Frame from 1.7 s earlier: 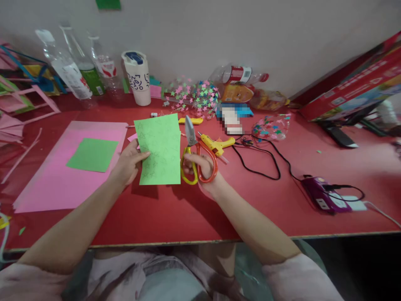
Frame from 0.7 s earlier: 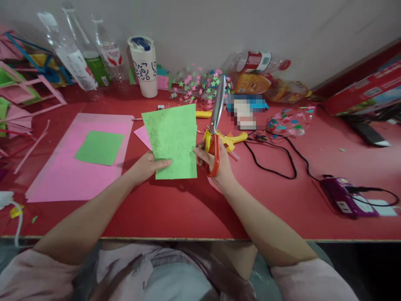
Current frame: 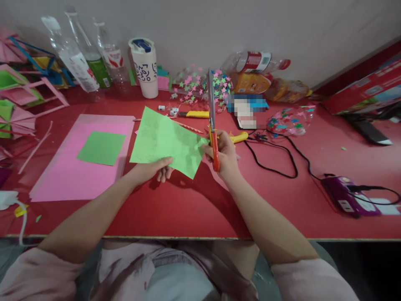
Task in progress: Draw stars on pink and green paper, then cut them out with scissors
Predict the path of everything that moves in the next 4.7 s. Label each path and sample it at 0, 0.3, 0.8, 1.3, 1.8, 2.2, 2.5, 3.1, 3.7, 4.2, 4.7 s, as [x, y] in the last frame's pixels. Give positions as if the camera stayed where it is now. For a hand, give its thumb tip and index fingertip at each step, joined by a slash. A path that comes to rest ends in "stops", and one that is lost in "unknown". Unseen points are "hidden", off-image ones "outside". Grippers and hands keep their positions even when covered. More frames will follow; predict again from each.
green paper sheet with drawn stars: [168, 143] [139, 128] [151, 130] [159, 134] [109, 120] [116, 123] [117, 124] [121, 126] [126, 127] [131, 127] [136, 128]
scissors with red and yellow handles: [214, 134] [206, 140] [204, 140] [206, 138] [193, 154] [186, 158] stops
narrow pink paper piece: [163, 148] [171, 155] [154, 160] [150, 174] stops
left hand: [173, 156]/[167, 177] [158, 135]/[163, 147] [157, 142]/[159, 157] [163, 147]/[165, 159] [138, 126]/[147, 133] [146, 130]/[157, 131] [146, 130]/[159, 132] [148, 132]/[162, 139] [151, 133]/[163, 148] [155, 134]/[165, 153] [158, 136]/[167, 156]
right hand: [200, 144]/[211, 140] [194, 143]/[204, 149] [193, 142]/[203, 150] [196, 140]/[203, 149] [178, 165]/[193, 162] [176, 170]/[190, 170] [175, 169]/[191, 171] [174, 163]/[191, 172] [173, 163]/[188, 173] [173, 161]/[187, 172] [174, 159]/[188, 171]

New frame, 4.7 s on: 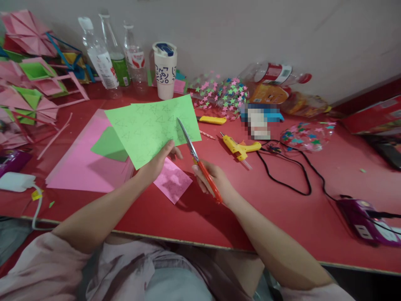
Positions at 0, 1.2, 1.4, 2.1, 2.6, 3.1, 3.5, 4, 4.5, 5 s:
green paper sheet with drawn stars: [154, 128] [166, 137] [166, 138] [171, 142] [156, 123] [127, 113] [141, 118] [140, 120] [145, 123] [149, 124]
scissors with red and yellow handles: [198, 162] [201, 158] [200, 158] [208, 152] [213, 150] [201, 162] [196, 165] stops
left hand: [174, 138]/[180, 159] [189, 147]/[185, 169] [189, 147]/[185, 169] [193, 157]/[190, 179] [170, 138]/[176, 153] [151, 125]/[161, 137] [161, 131]/[167, 142] [163, 131]/[172, 143] [167, 134]/[176, 152] [170, 135]/[177, 155]
right hand: [188, 162]/[199, 176] [193, 157]/[196, 172] [191, 157]/[196, 172] [193, 160]/[203, 167] [199, 157]/[210, 167] [188, 170]/[205, 174] [184, 173]/[200, 177] [185, 168]/[198, 178] stops

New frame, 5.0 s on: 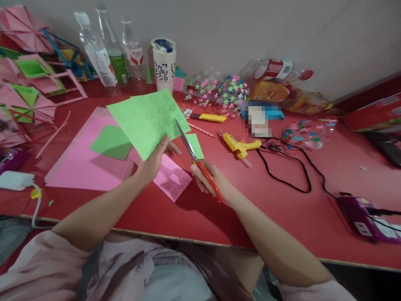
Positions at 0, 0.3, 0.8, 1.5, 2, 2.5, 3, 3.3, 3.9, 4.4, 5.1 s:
green paper sheet with drawn stars: [148, 121] [148, 121] [152, 122] [158, 126] [163, 128] [168, 131] [171, 135] [172, 135] [181, 140] [184, 132] [155, 109]
scissors with red and yellow handles: [197, 161] [198, 160] [200, 159] [201, 158] [202, 156] [202, 155] [202, 154] [202, 154] [213, 147] [217, 146] [202, 159]
left hand: [169, 133]/[177, 153] [169, 132]/[176, 152] [172, 135]/[177, 156] [178, 139]/[180, 162] [181, 142]/[182, 164] [185, 144]/[185, 167] [189, 147]/[188, 169] [191, 148]/[189, 171] [195, 157]/[192, 178] [179, 142]/[172, 141] [157, 124]/[151, 123]
right hand: [184, 165]/[198, 176] [187, 162]/[199, 175] [188, 161]/[202, 174] [191, 158]/[200, 174] [191, 158]/[200, 172] [193, 156]/[197, 171] [194, 154]/[196, 170] [195, 155]/[195, 171] [197, 158]/[205, 165] [205, 152]/[213, 161] [189, 166]/[206, 171]

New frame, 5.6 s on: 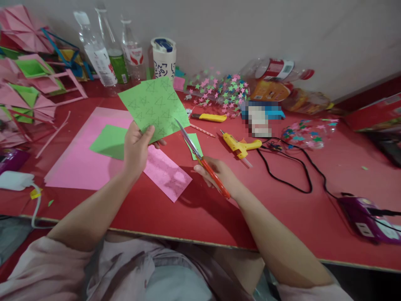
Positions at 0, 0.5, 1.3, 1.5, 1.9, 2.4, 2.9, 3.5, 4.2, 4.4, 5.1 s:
green paper sheet with drawn stars: [154, 108] [154, 109] [163, 114] [165, 115] [169, 120] [173, 124] [177, 128] [181, 132] [181, 138] [180, 137] [148, 111]
scissors with red and yellow handles: [201, 159] [200, 160] [200, 158] [200, 158] [201, 157] [202, 156] [204, 155] [205, 155] [206, 156] [209, 151] [201, 162]
left hand: [158, 123]/[151, 124] [158, 123]/[151, 125] [165, 129]/[160, 130] [166, 131]/[162, 131] [170, 133]/[165, 134] [174, 136]/[166, 136] [177, 138]/[171, 140] [179, 143]/[174, 144] [183, 148]/[179, 148] [182, 148]/[178, 147] [159, 131]/[153, 125]
right hand: [189, 166]/[206, 172] [189, 161]/[203, 172] [189, 162]/[203, 173] [190, 160]/[202, 174] [191, 159]/[202, 173] [191, 157]/[203, 172] [193, 155]/[203, 171] [194, 155]/[201, 171] [195, 153]/[199, 169] [199, 150]/[202, 166] [189, 168]/[205, 173]

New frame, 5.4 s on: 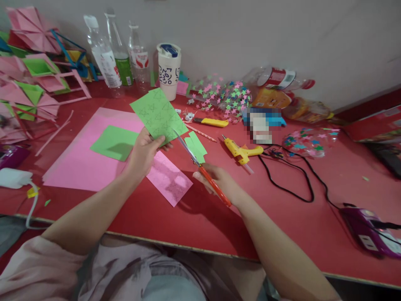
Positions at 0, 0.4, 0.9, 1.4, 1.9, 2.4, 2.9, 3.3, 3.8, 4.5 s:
green paper sheet with drawn stars: [159, 116] [159, 117] [162, 120] [162, 122] [165, 124] [167, 125] [169, 128] [173, 131] [177, 134] [180, 137]
left hand: [167, 137]/[163, 130] [167, 137]/[163, 131] [170, 139]/[166, 133] [168, 137]/[166, 135] [171, 133]/[169, 140] [173, 134]/[170, 141] [174, 136]/[171, 143] [177, 139]/[173, 145] [182, 142]/[176, 148] [184, 145]/[179, 149]
right hand: [189, 173]/[205, 180] [190, 170]/[203, 180] [186, 170]/[201, 179] [187, 168]/[200, 179] [186, 169]/[199, 181] [185, 168]/[200, 180] [187, 167]/[201, 180] [188, 166]/[199, 181] [189, 164]/[197, 180] [192, 162]/[199, 178]

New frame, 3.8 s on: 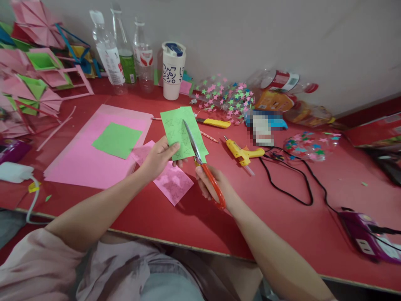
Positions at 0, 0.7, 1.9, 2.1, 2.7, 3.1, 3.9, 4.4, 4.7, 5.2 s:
green paper sheet with drawn stars: [180, 133] [183, 137] [187, 146] [192, 151] [156, 112] [165, 116] [165, 117] [167, 119] [167, 120] [169, 122]
scissors with red and yellow handles: [202, 164] [204, 163] [207, 157] [212, 156] [204, 163] [201, 168] stops
left hand: [185, 142]/[178, 147] [187, 145]/[182, 148] [192, 154]/[186, 157] [196, 162]/[190, 162] [164, 133]/[163, 134] [170, 136]/[169, 138] [171, 136]/[169, 138] [174, 138]/[171, 141] [173, 137]/[171, 140] [171, 133]/[168, 143]
right hand: [191, 164]/[198, 179] [194, 162]/[200, 178] [194, 163]/[201, 173] [199, 166]/[206, 170] [191, 171]/[207, 177] [188, 175]/[206, 180] [188, 171]/[201, 180] [187, 170]/[199, 181] stops

